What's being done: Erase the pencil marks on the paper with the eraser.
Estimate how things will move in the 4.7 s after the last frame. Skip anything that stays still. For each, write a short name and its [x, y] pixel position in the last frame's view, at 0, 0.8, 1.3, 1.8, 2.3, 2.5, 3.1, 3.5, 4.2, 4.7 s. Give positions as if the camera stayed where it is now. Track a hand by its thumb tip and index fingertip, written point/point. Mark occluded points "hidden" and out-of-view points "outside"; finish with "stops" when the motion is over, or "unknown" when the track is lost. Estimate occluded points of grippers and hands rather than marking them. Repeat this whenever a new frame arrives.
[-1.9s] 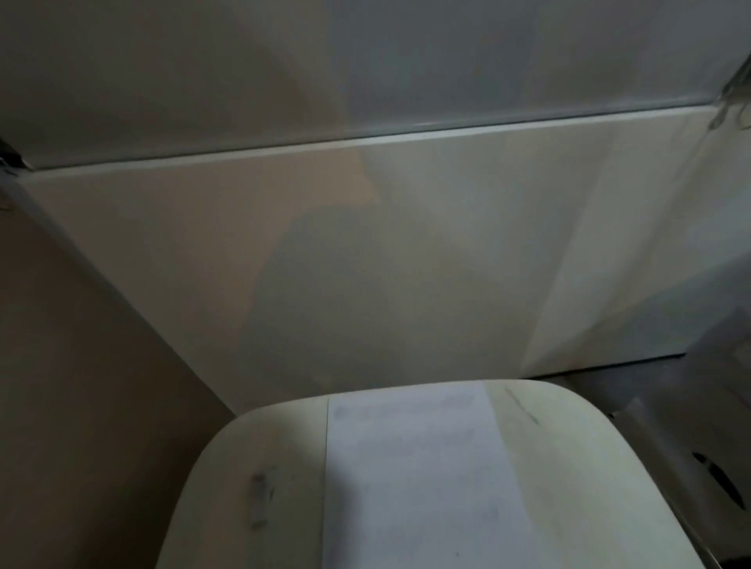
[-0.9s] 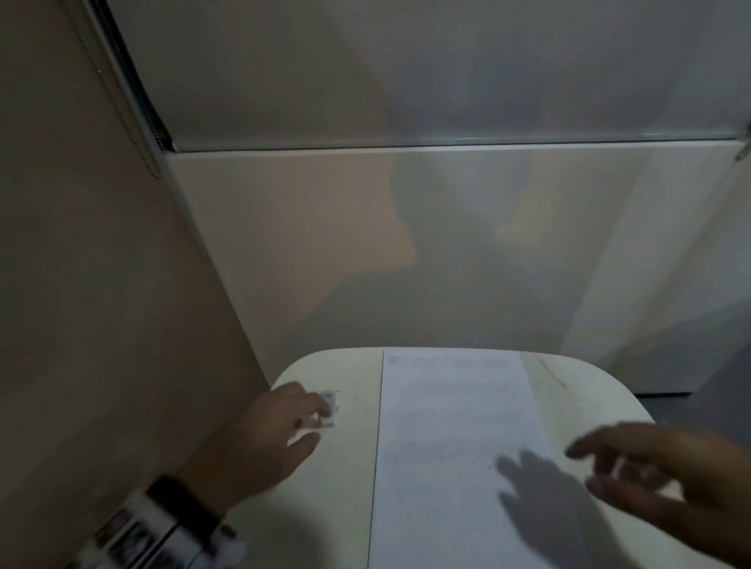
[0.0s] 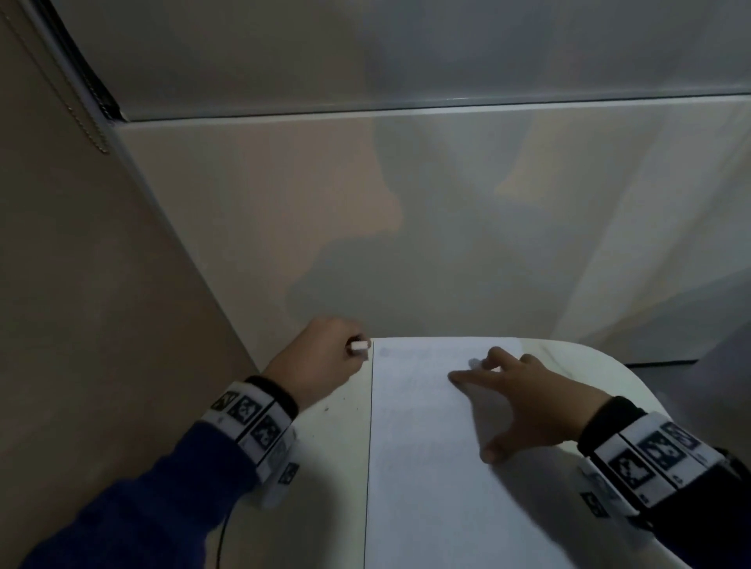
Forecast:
small white eraser: [359, 346] [391, 354] [378, 349] [386, 346] [385, 353] [384, 349] [387, 344] [383, 339] [376, 357] [387, 362]
left hand: [360, 356]/[360, 363] [377, 348]/[389, 359] [369, 347]/[377, 355] [373, 347]/[386, 353] [379, 356]/[387, 360] [385, 358]/[389, 357] [386, 349]/[391, 356] [380, 343]/[384, 353] [372, 358]/[378, 368] [384, 361]/[390, 369]
right hand: [481, 458]/[448, 369] [484, 466]/[426, 369] [485, 459]/[414, 364] [430, 421]/[406, 361] [431, 423]/[405, 363] [431, 422]/[404, 361] [431, 424]/[410, 366] [430, 424]/[406, 364] [434, 430]/[396, 363] [432, 437]/[416, 366]

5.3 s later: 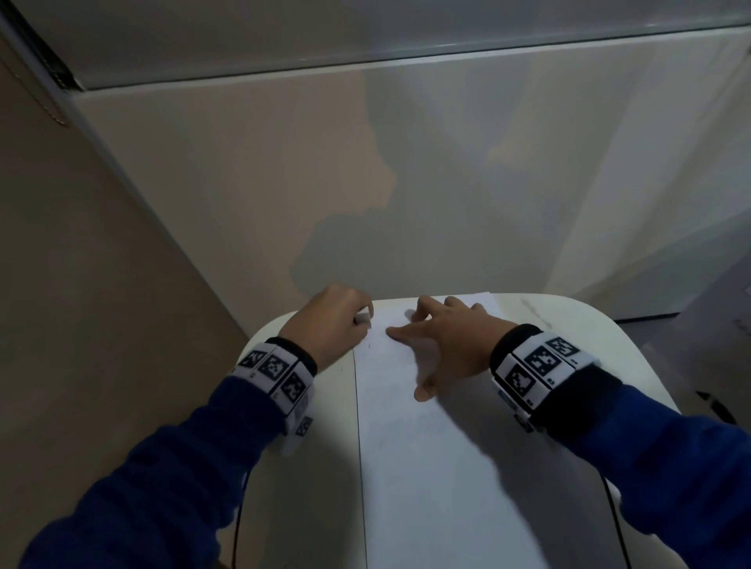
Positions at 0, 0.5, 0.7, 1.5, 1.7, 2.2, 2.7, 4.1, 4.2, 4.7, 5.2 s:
small white eraser: [363, 318] [364, 334] [356, 319] [365, 331] [359, 318] [360, 326] [364, 321] [381, 320] [391, 331] [388, 320] [395, 330]
white paper sheet with pencil marks: [460, 422] [464, 427] [465, 431] [467, 438] [469, 439] [470, 445] [469, 449] [466, 454] [467, 452] [469, 454] [470, 458]
left hand: [360, 319]/[366, 327] [360, 340]/[367, 345] [352, 324]/[359, 331] [364, 335]/[371, 338] [358, 325]/[365, 328] [360, 333]/[369, 334] [361, 327]/[371, 329] [381, 327]/[386, 332] [391, 339]/[398, 340] [390, 327]/[393, 330] [395, 337]/[401, 340]
right hand: [416, 397]/[388, 333] [416, 400]/[387, 334] [416, 401]/[388, 334] [417, 405]/[384, 336] [417, 405]/[385, 332] [419, 406]/[389, 334] [420, 403]/[391, 325] [420, 405]/[415, 332] [417, 405]/[410, 332] [423, 406]/[418, 340] [420, 405]/[416, 336]

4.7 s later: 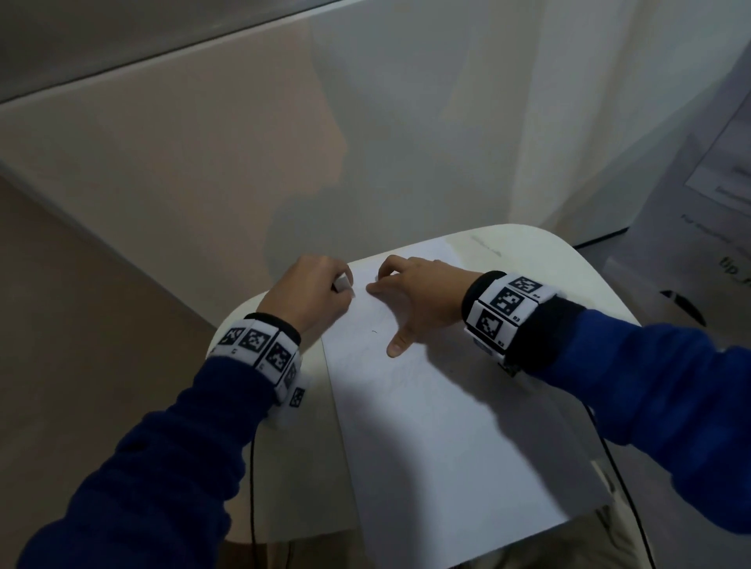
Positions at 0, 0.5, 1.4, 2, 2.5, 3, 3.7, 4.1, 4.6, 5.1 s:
small white eraser: [343, 283] [351, 291] [357, 291] [359, 290] [358, 279] [368, 282] [367, 278] stops
white paper sheet with pencil marks: [441, 389] [444, 392] [445, 392] [444, 391] [442, 392] [417, 392] [431, 390] [438, 389] stops
left hand: [345, 289]/[350, 292] [353, 298]/[359, 299] [358, 296]/[366, 299] [359, 297]/[368, 299] [359, 281]/[364, 286] [365, 284]/[374, 290] [364, 283]/[374, 288] [366, 281]/[375, 284] stops
right hand: [389, 355]/[377, 296] [387, 355]/[374, 293] [389, 355]/[387, 295] [387, 356]/[388, 291] [387, 352]/[383, 284] [403, 325]/[397, 278] [411, 332]/[395, 279] [411, 335]/[392, 280] stops

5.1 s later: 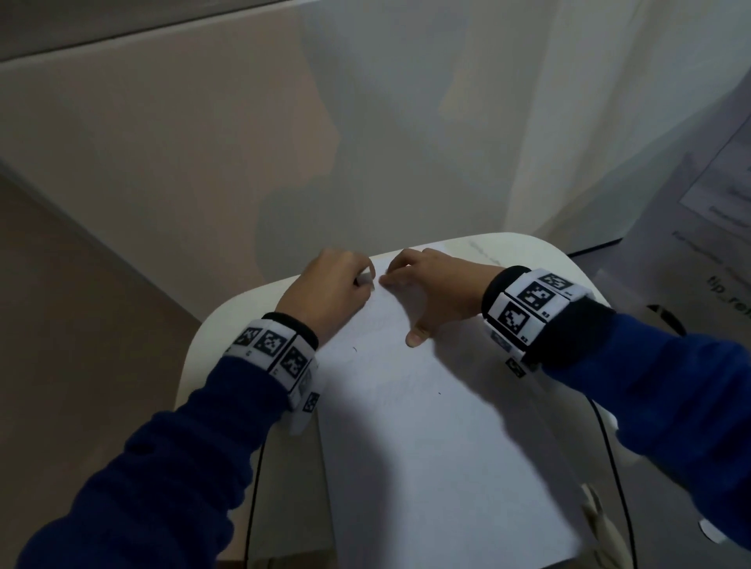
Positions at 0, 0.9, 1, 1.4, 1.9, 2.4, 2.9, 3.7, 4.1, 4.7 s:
small white eraser: [364, 278] [351, 289] [347, 286] [342, 303] [332, 299] [325, 306] [324, 320] stops
left hand: [364, 281]/[371, 288] [351, 292]/[358, 300] [346, 288]/[353, 297] [341, 308]/[350, 315] [331, 306]/[340, 311] [325, 312]/[334, 316] [321, 326]/[332, 328] [318, 335]/[329, 340] [316, 323]/[331, 333] [318, 323]/[331, 332]
right hand: [407, 342]/[382, 282] [407, 345]/[369, 288] [404, 343]/[369, 287] [392, 347]/[370, 290] [403, 340]/[378, 287] [374, 357]/[356, 300] [366, 353]/[352, 298] stops

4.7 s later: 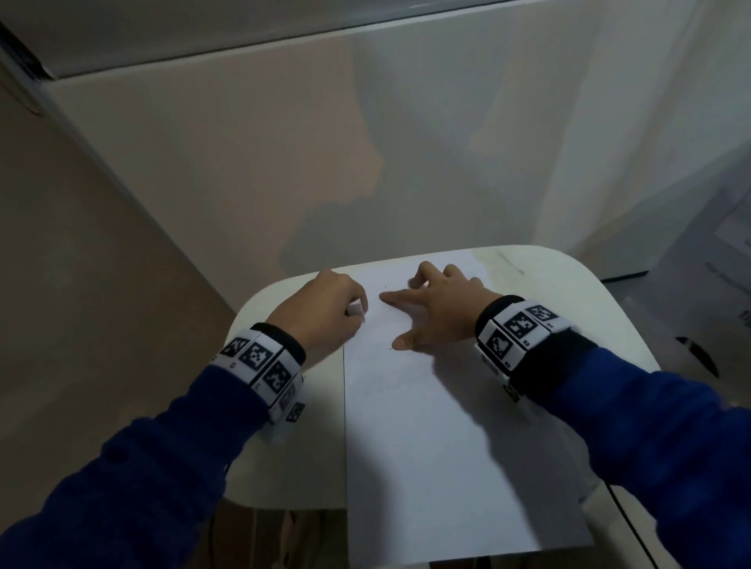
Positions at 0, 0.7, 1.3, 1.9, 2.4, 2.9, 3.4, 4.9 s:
left hand: [350, 310]/[360, 319] [352, 326]/[363, 330] [360, 299]/[369, 303] [353, 319]/[365, 325] [354, 322]/[364, 329] [348, 310]/[360, 313] [348, 309]/[360, 317] [352, 303]/[363, 311]

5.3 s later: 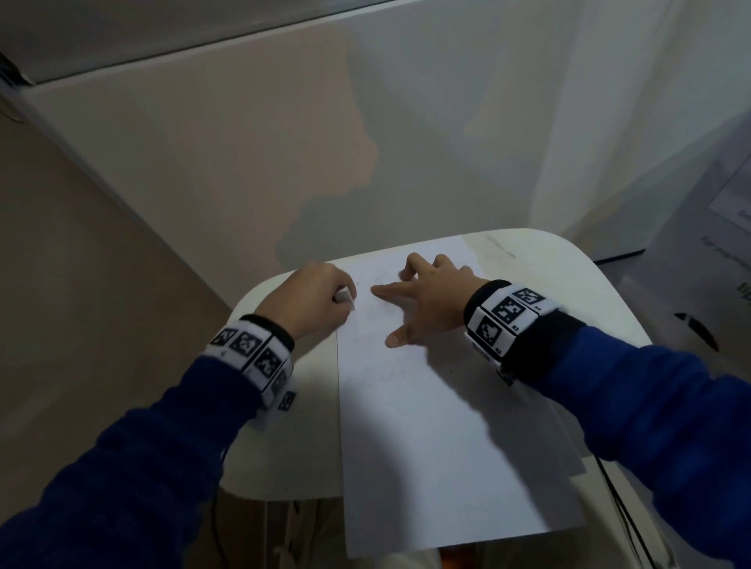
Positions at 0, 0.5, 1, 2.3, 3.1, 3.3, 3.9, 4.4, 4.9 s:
small white eraser: [343, 296] [343, 317] [346, 310] [370, 304] [373, 299] [375, 301] [376, 286] [376, 283] [366, 285]
left hand: [339, 301]/[352, 308] [339, 325]/[351, 328] [342, 315]/[355, 319] [364, 307]/[375, 314] [371, 302]/[380, 308] [374, 303]/[384, 310] [373, 290]/[384, 296] [374, 289]/[386, 293] [362, 289]/[374, 298]
right hand: [381, 342]/[374, 287] [380, 342]/[373, 286] [381, 342]/[373, 287] [385, 346]/[396, 290] stops

